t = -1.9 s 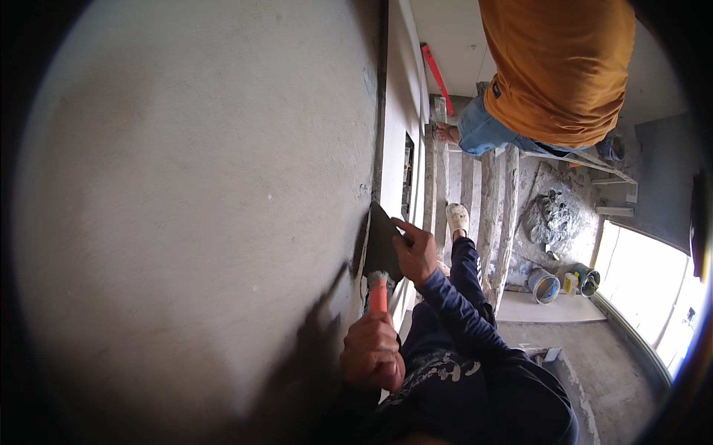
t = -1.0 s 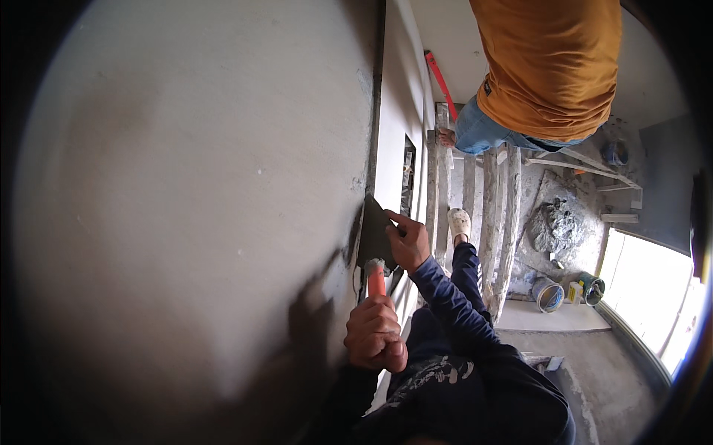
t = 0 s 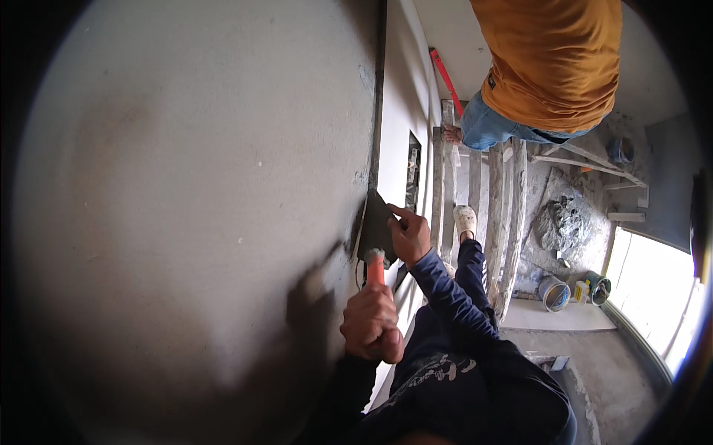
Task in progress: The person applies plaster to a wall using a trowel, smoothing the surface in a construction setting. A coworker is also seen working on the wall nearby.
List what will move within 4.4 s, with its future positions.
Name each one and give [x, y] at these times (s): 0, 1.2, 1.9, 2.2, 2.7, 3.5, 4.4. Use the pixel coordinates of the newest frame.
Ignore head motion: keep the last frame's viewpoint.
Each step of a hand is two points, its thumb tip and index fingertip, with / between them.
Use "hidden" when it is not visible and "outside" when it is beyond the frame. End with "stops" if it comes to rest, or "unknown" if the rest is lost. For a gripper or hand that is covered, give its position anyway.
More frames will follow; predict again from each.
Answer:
pointed trowel with orange handle: [375, 243] [376, 244] [376, 225] [375, 230] [375, 236] [377, 230] [379, 221]
left hand: [393, 331]/[387, 334] [391, 323]/[385, 324] [379, 310]/[380, 314] [384, 312]/[381, 317] [390, 321]/[383, 321] [385, 300]/[383, 305] [389, 296]/[384, 302]
right hand: [392, 225]/[392, 211] [393, 216]/[391, 204] [392, 209]/[392, 197] [392, 213]/[392, 200] [391, 214]/[390, 201] [392, 202]/[389, 193] [392, 197]/[390, 189]

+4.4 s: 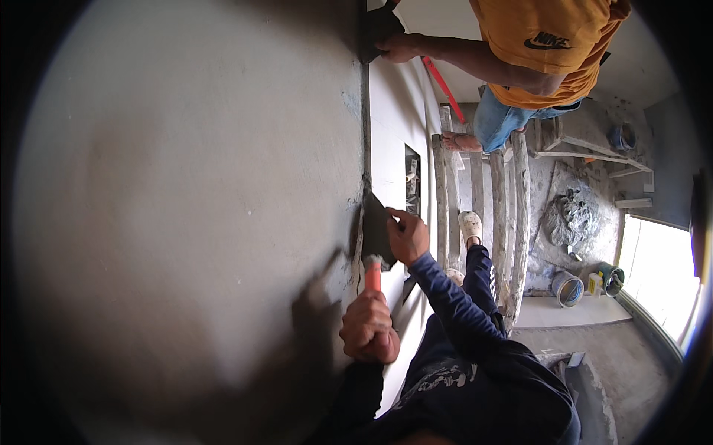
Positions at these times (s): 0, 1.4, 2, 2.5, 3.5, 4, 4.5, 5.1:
pointed trowel with orange handle: [374, 247] [370, 217] [368, 208] [369, 210] [367, 217] [369, 258] [369, 240] [372, 238]
left hand: [382, 325]/[380, 328] [381, 291]/[378, 295] [367, 281]/[368, 286] [364, 280]/[372, 287] [368, 301]/[370, 306] [374, 332]/[376, 337] [374, 321]/[377, 319] [382, 318]/[383, 317]
right hand: [389, 219]/[387, 210] [385, 197]/[384, 190] [384, 184]/[381, 179] [387, 186]/[384, 181] [388, 201]/[386, 193] [389, 229]/[387, 220] [388, 212]/[385, 206] [390, 215]/[388, 208]

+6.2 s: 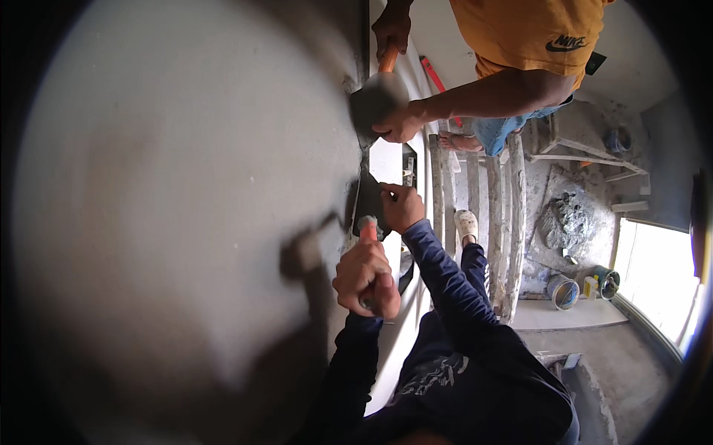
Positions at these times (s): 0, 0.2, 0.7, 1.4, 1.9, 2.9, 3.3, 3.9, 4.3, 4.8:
pointed trowel with orange handle: [369, 212] [371, 212] [371, 245] [368, 273] [367, 264] [368, 254] [368, 232] [371, 217] [373, 218] [370, 213]
left hand: [387, 279]/[383, 285] [377, 284]/[376, 286] [379, 315]/[377, 316] [367, 346]/[369, 346] [370, 346]/[370, 346] [370, 324]/[372, 322] [386, 299]/[381, 301] [392, 289]/[390, 292] [396, 289]/[389, 295] [394, 287]/[389, 288]
right hand: [387, 194]/[386, 191] [385, 195]/[384, 190] [385, 214]/[383, 209] [387, 240]/[383, 234] [387, 237]/[385, 231] [389, 222]/[387, 215] [388, 203]/[387, 198] [390, 193]/[389, 188] [391, 198]/[389, 193] [387, 192]/[385, 188]

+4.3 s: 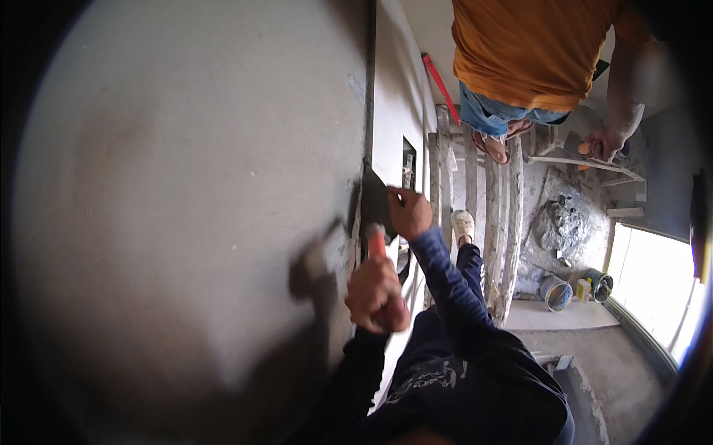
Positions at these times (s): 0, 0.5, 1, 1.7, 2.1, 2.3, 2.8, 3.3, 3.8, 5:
pointed trowel with orange handle: [375, 217] [372, 211] [373, 220] [380, 251] [398, 276] [394, 272] [390, 287] [388, 300] [405, 273] [436, 230]
left hand: [400, 292]/[392, 297] [399, 289]/[392, 289] [400, 287]/[395, 287] [387, 306]/[383, 321] [413, 300]/[406, 314] [409, 291]/[405, 309] [403, 301]/[398, 313] [400, 313]/[396, 323] [407, 278]/[410, 294] [427, 240]/[437, 244]
right hand: [393, 196]/[390, 191] [389, 190]/[387, 186] [391, 189]/[390, 185] [419, 159]/[410, 140] [402, 183]/[382, 170] [398, 164]/[381, 147] [391, 176]/[375, 153] [420, 203]/[410, 181] [426, 130]/[409, 120] unknown

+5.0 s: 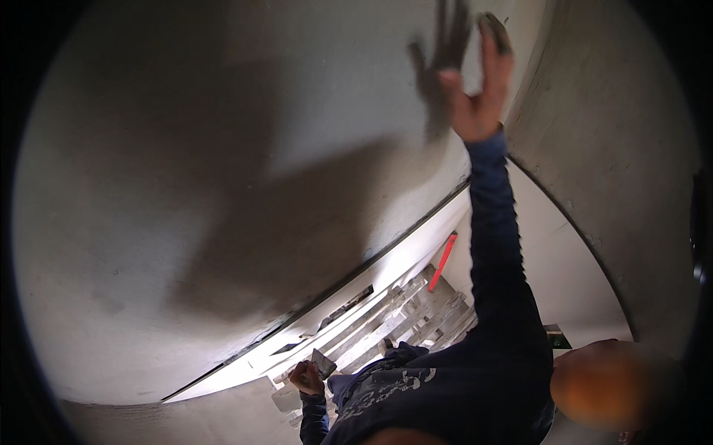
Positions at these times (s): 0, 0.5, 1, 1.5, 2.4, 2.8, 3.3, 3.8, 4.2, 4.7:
pointed trowel with orange handle: [320, 365] [327, 361] [327, 370] [336, 366] [310, 392] [304, 402] [289, 376] [297, 372] [318, 370] [341, 354]
left hand: [310, 365]/[313, 372] [316, 361]/[319, 366] [318, 369]/[319, 373] [327, 366]/[329, 374] [315, 395]/[320, 403] [306, 407]/[314, 414] [291, 385]/[293, 392] [297, 380]/[300, 388] [310, 381]/[317, 392] [332, 366]/[339, 376]
right hand: [433, 79]/[466, 36] [428, 103]/[464, 53] [450, 113]/[458, 57] [453, 83]/[482, 24] [319, 353]/[298, 342] [356, 307]/[340, 304] [356, 308]/[333, 306] [370, 318]/[358, 302] [384, 290]/[362, 283] [396, 281]/[377, 271]

